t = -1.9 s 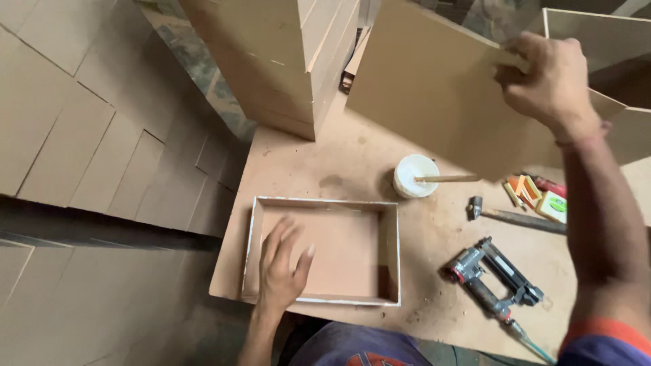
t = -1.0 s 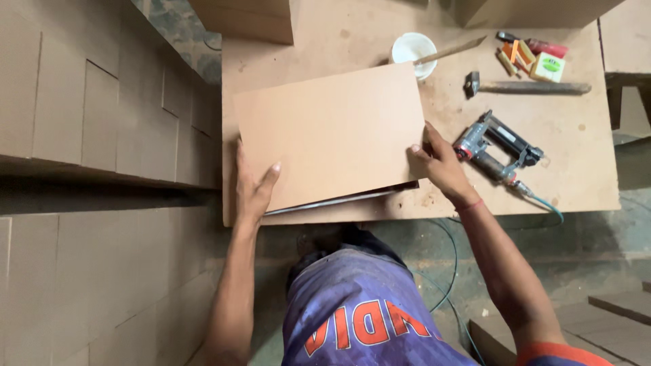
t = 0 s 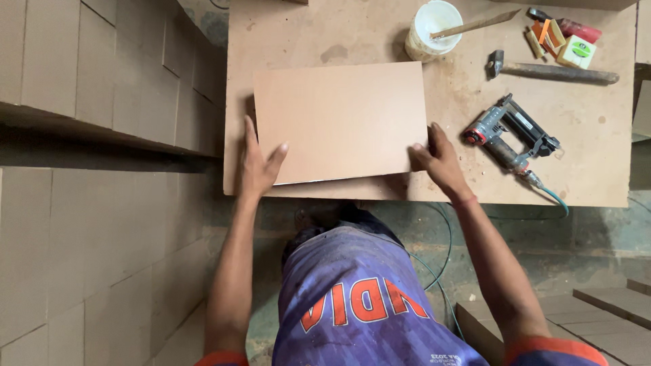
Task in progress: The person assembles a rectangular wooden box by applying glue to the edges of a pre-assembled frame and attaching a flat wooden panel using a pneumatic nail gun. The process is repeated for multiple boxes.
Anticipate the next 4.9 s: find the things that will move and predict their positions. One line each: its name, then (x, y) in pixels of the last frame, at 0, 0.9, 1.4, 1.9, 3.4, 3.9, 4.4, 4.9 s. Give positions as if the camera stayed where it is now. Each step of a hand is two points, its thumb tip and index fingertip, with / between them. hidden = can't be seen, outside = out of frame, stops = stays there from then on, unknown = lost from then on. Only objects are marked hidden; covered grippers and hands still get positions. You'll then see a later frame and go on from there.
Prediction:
flat wooden panel: (341, 122) (346, 119) (343, 120) (338, 123) (353, 116) (352, 118) (353, 118) (361, 117)
red and gray pneumatic nail gun: (510, 137) (510, 137) (510, 137) (510, 137) (471, 185) (458, 189) (431, 193) (417, 194)
left hand: (286, 149)/(248, 119) (277, 177)/(270, 164) (271, 180)/(265, 169) (262, 180)/(257, 168) (291, 175)/(283, 162) (291, 178)/(282, 163) (294, 178)/(285, 163) (298, 177)/(292, 163)
right hand: (415, 147)/(425, 123) (432, 168)/(432, 162) (427, 175)/(430, 167) (423, 180)/(425, 168) (471, 177)/(474, 200) (459, 184)/(456, 198) (430, 187)/(432, 204) (418, 189)/(421, 206)

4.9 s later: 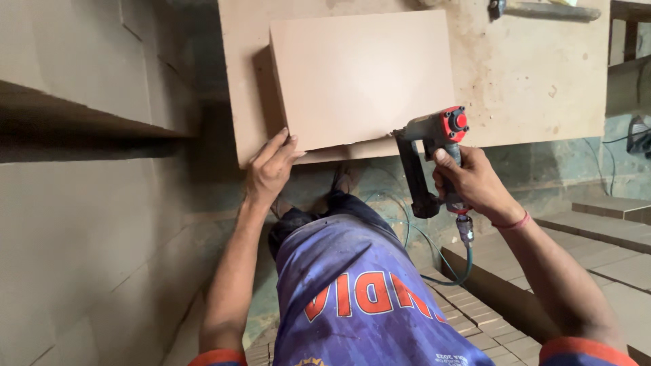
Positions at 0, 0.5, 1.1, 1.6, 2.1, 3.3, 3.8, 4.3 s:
flat wooden panel: (363, 78) (366, 77) (358, 74) (353, 70) (359, 66) (327, 85) (297, 76) (299, 103)
rectangular wooden box frame: (277, 86) (277, 86) (277, 86) (277, 86) (277, 86) (318, 150) hidden hidden
red and gray pneumatic nail gun: (432, 156) (419, 156) (380, 158) (363, 157) (344, 156) (444, 167) (478, 132) (498, 103)
left hand: (300, 151)/(292, 137) (302, 147)/(299, 135) (299, 146)/(296, 133) (284, 150)/(293, 131) (277, 151)/(300, 126) (232, 135)/(234, 101) (391, 78)/(380, 39) (408, 105)/(402, 78)
right hand: (434, 151)/(436, 167) (417, 150)/(421, 168) (378, 154)/(389, 172) (358, 153)/(370, 171) (337, 154)/(351, 168) (441, 180)/(439, 174) (477, 156)/(485, 140) (496, 107)/(511, 120)

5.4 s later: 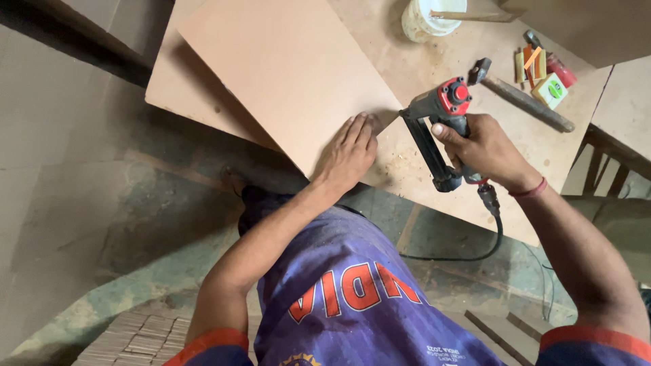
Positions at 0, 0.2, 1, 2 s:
flat wooden panel: (290, 71) (292, 78) (298, 72) (306, 74)
red and gray pneumatic nail gun: (442, 130) (428, 141) (419, 141) (392, 173)
left hand: (366, 149)/(369, 130) (361, 155)/(363, 137) (352, 160)/(356, 138) (329, 180)/(331, 167)
right hand: (434, 130)/(456, 157) (423, 140)/(446, 166) (412, 144)/(439, 167) (385, 181)/(410, 192)

